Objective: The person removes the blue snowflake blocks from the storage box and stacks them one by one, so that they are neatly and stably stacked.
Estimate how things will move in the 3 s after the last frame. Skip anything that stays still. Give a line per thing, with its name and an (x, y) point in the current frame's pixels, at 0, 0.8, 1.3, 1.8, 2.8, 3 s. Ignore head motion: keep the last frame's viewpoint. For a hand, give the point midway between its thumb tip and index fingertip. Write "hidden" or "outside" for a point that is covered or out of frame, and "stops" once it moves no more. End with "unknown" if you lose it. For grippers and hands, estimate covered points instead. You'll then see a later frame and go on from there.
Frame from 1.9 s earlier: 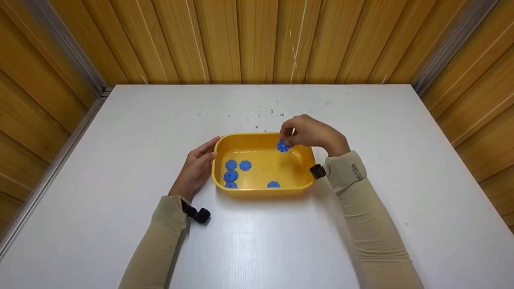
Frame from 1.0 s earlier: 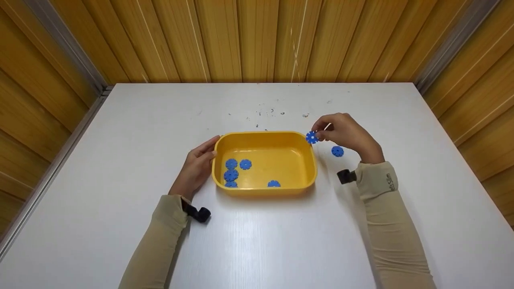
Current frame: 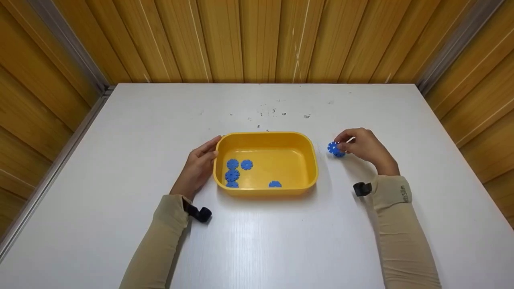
right hand: (341, 147) (347, 149) (348, 150) (348, 150) (332, 134) (324, 132)

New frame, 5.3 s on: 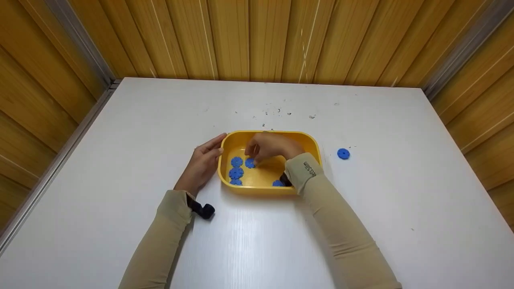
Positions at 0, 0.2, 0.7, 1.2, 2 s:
right hand: (255, 163) (254, 164) (257, 168) (258, 169) (265, 164)

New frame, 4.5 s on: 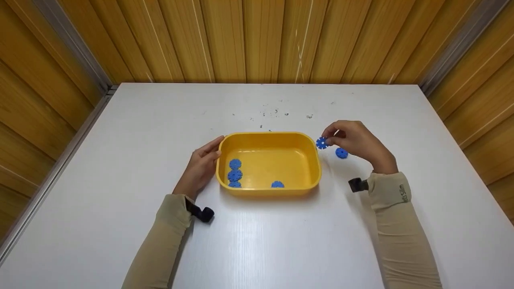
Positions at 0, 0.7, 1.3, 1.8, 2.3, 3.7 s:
blue snowflake block: (322, 143) (337, 146) (341, 149) stops
right hand: (330, 143) (344, 147) (349, 148) (351, 150) (350, 151) (326, 133)

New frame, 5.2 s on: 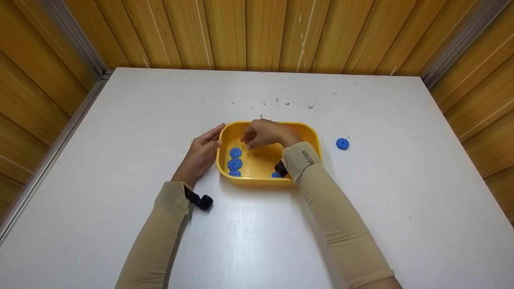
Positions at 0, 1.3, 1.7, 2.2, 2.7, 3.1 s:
blue snowflake block: (235, 153) (241, 155) (248, 155) (256, 148) (275, 137) (292, 133)
right hand: (249, 148) (247, 157) (252, 155) (262, 149) (281, 137) (298, 134)

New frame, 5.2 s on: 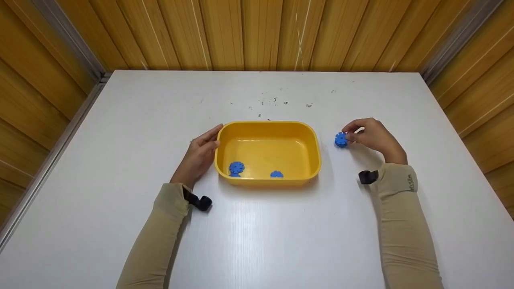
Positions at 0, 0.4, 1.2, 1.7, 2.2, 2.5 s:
right hand: (349, 138) (350, 139) (350, 138) (347, 133) (335, 126) unknown

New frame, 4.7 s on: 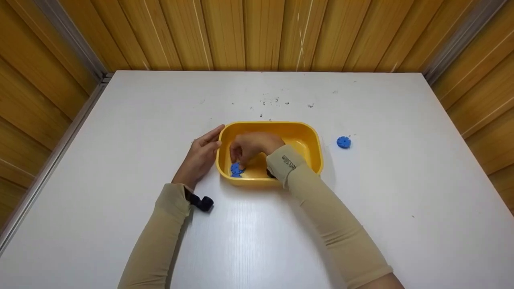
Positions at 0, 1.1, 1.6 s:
blue snowflake block: (236, 169) (248, 157) (255, 151)
right hand: (241, 168) (253, 157) (259, 151)

